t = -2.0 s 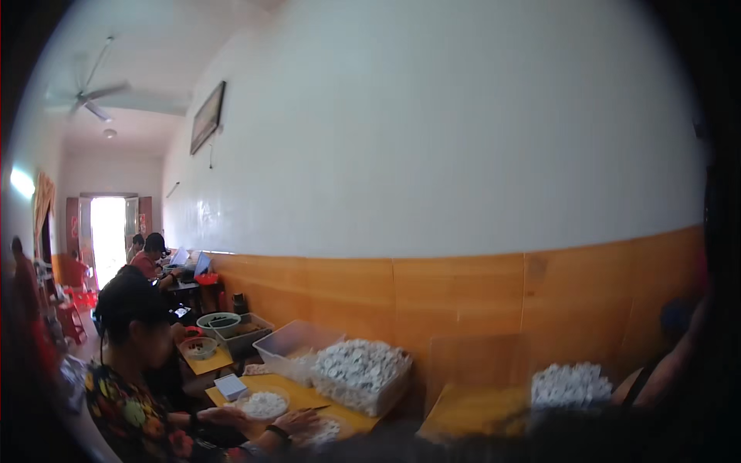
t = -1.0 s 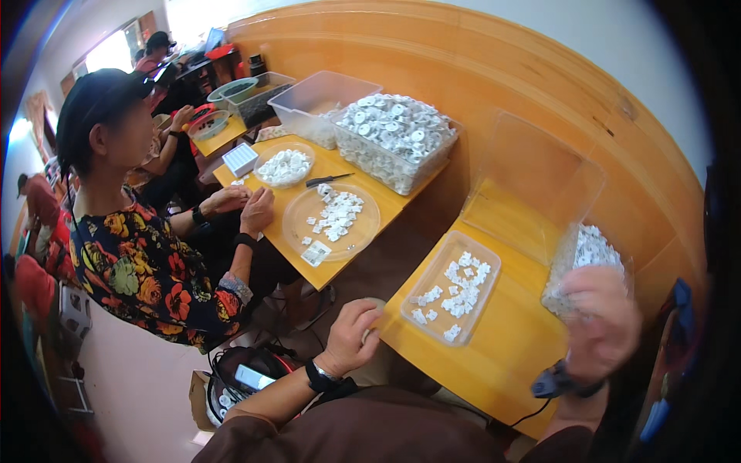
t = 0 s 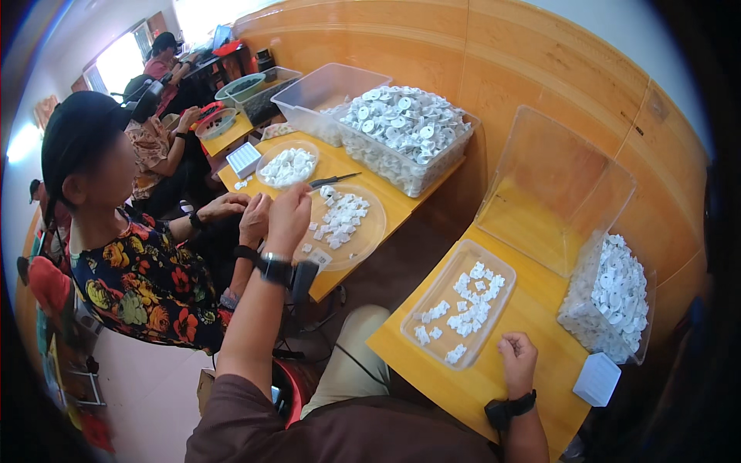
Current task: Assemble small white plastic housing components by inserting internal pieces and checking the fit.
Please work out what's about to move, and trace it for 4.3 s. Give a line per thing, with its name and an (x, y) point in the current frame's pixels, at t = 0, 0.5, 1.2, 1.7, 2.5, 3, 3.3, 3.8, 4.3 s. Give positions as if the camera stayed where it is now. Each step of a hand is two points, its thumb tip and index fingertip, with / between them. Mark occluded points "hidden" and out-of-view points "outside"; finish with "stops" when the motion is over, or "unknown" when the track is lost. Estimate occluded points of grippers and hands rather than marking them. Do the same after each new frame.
round white plastic housing: (328, 192) (318, 192) (307, 191) (308, 205) (305, 196) (294, 210) (366, 273) (475, 357) (482, 360)
left hand: (305, 199)/(309, 191) (323, 191)/(333, 183) (306, 197)/(305, 195) (301, 206)/(303, 201) (297, 200)/(298, 192) (287, 206)/(290, 196) (354, 267)/(360, 251) (470, 356)/(479, 336) (467, 355)/(477, 341)
right hand: (504, 343)/(504, 339) (503, 342)/(503, 339) (503, 337)/(504, 334) (505, 335)/(505, 333) (507, 333)/(507, 331) (500, 328)/(500, 325) (497, 338)/(499, 331) (467, 373)/(488, 349) (474, 371)/(487, 349)

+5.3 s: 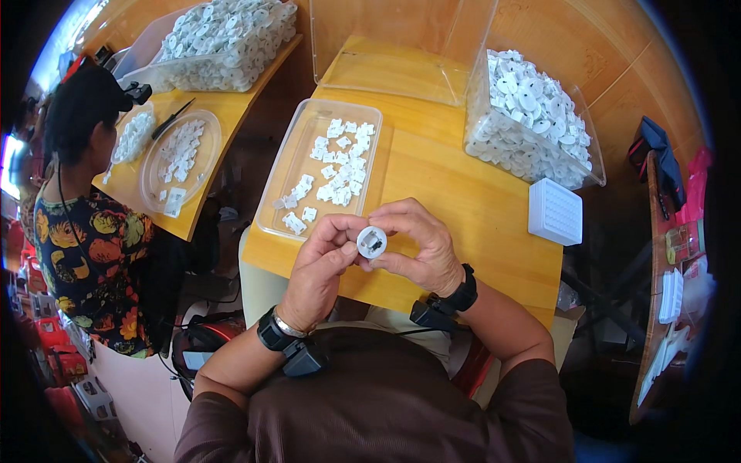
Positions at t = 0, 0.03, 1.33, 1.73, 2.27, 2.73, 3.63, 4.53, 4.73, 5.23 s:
round white plastic housing: (372, 242) (372, 242) (383, 252) (379, 250) (411, 227) (380, 252) (291, 252) (286, 235) (280, 233) (290, 222)
left hand: (352, 244)/(364, 224) (353, 244)/(365, 224) (359, 244)/(384, 234) (366, 247)/(380, 232) (370, 250)/(385, 232) (373, 251)/(383, 230) (276, 252)/(298, 235) (270, 235)/(290, 224) (268, 234)/(284, 226) (270, 220)/(289, 215)
right hand: (372, 263)/(374, 225) (372, 263)/(375, 225) (380, 267)/(380, 234) (378, 264)/(379, 232) (413, 254)/(404, 211) (381, 273)/(383, 236) (368, 254)/(362, 225) (694, 242)/(697, 239) unknown

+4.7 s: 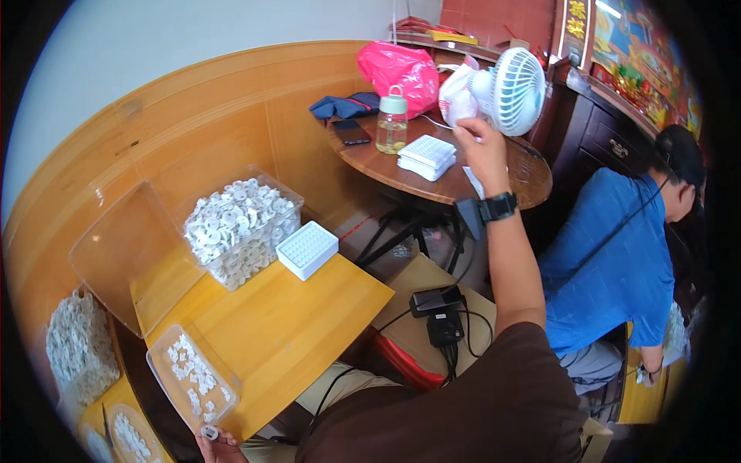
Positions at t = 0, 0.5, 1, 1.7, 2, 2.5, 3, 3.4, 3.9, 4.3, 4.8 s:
round white plastic housing: (210, 433) (207, 424) (218, 427) (221, 427) (222, 426) (225, 426) stops
thin white tray with dark spot: (472, 179) (472, 179) (490, 185) (488, 189) (486, 194) (482, 199) (484, 198) (498, 190) (491, 187) (498, 186) (498, 186)
left hand: (205, 438)/(206, 428) (198, 431)/(204, 421) (210, 434)/(213, 423) (212, 434)/(218, 423) (212, 434)/(218, 423) (214, 434)/(219, 421) stops
right hand: (460, 131)/(460, 126) (519, 194)/(520, 201) (512, 198)/(512, 199) (512, 199)/(512, 201) (514, 202)/(511, 203) (511, 208)/(507, 207) (512, 207)/(508, 206) (524, 199)/(522, 198) (517, 195)/(516, 199) (520, 187)/(521, 183) (503, 184)/(503, 181)

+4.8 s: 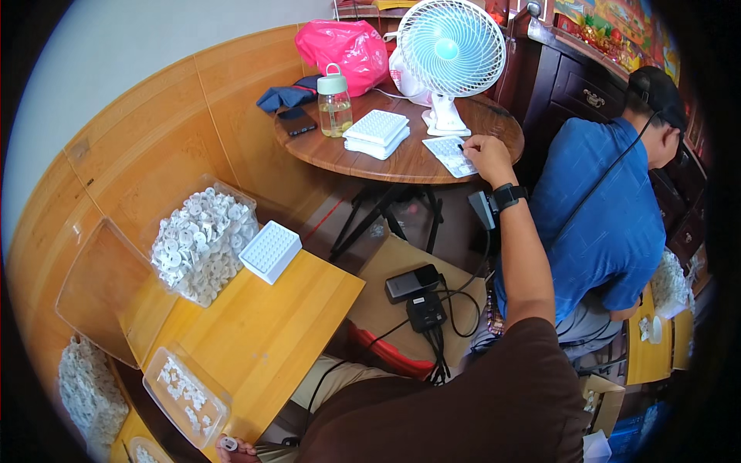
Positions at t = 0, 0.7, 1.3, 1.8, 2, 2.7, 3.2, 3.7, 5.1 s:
round white plastic housing: (229, 443) (231, 448) (233, 449) (233, 451) (233, 451) (235, 454) (213, 424) (216, 426) (217, 431)
white grid tray: (377, 126) (372, 126) (373, 125) (374, 114) (374, 117) (368, 127) (392, 114) (399, 111) (381, 110)
left hand: (221, 452)/(225, 441) (221, 456)/(225, 446) (223, 458)/(227, 446) (223, 459)/(228, 447) (223, 459)/(229, 447) (226, 458)/(225, 446) (204, 433)/(205, 413) (206, 433)/(209, 416) (208, 436)/(208, 421)
right hand: (466, 150)/(466, 147) (382, 140)/(389, 121) (379, 140)/(386, 128) (383, 124)/(389, 117) (384, 125)/(389, 118) (382, 138)/(387, 127) (404, 122)/(402, 111) (409, 120)/(407, 109) (397, 113)/(398, 108)

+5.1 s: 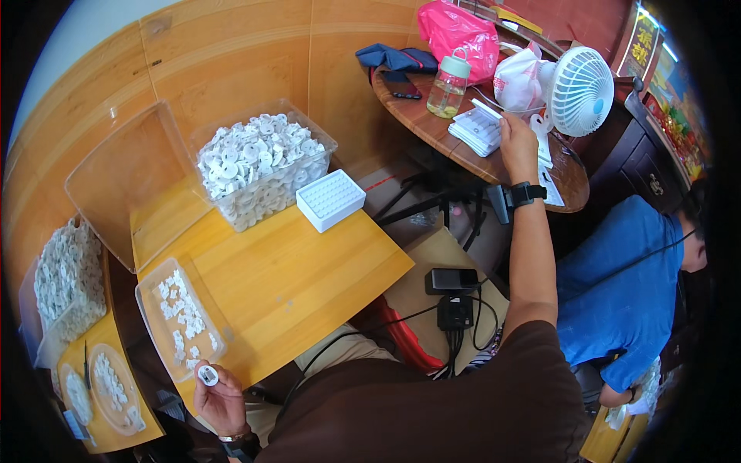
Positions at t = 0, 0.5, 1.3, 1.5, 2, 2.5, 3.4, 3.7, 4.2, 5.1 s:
round white plastic housing: (208, 375) (208, 378) (205, 373) (208, 372) (212, 374) (218, 376) (217, 372) (220, 373) (230, 366) (210, 370)
white grid tray: (486, 110) (504, 101) (309, 272) stops
left hand: (196, 378)/(201, 361) (195, 381)/(200, 363) (194, 375)/(201, 360) (196, 374)/(202, 359) (198, 374)/(206, 360) (203, 378)/(209, 360) (204, 378)/(214, 361) (212, 374)/(220, 363) (215, 370)/(227, 360) (197, 372)/(199, 360)
right hand: (503, 120)/(503, 116) (522, 116)/(520, 110) (367, 246)/(366, 241) (463, 140)/(462, 136) (480, 125)/(479, 126) (483, 122)/(486, 124) (223, 361)/(217, 358) (223, 366)/(217, 365) (275, 290)/(275, 284) (480, 110)/(482, 109)

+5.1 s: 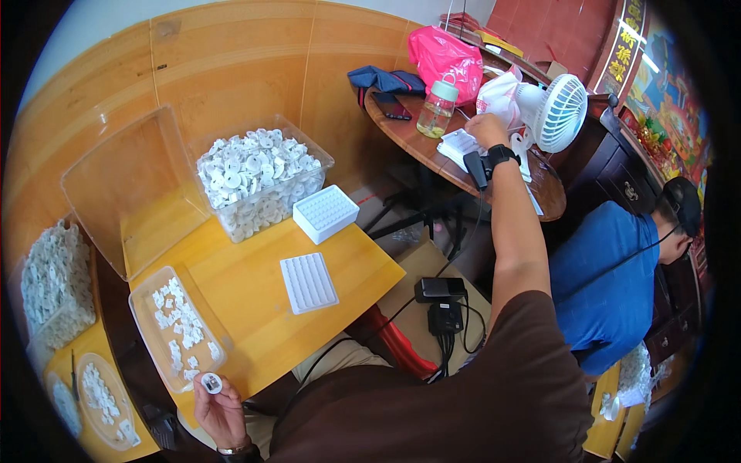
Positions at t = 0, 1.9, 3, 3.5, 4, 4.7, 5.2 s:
round white plastic housing: (211, 383) (234, 367) (241, 366) (245, 367) (232, 368) (151, 442) (186, 429)
left hand: (197, 385)/(199, 373) (221, 371)/(232, 360) (231, 368)/(240, 360) (231, 369)/(241, 361) (219, 373)/(228, 362) (147, 448)/(145, 432) (174, 437)/(177, 424)
right hand: (467, 128)/(468, 127) (247, 359)/(239, 357) (249, 359)/(249, 356) (246, 361)/(246, 353) (243, 350)/(242, 348) (347, 215)/(344, 212) (194, 322)/(194, 323)

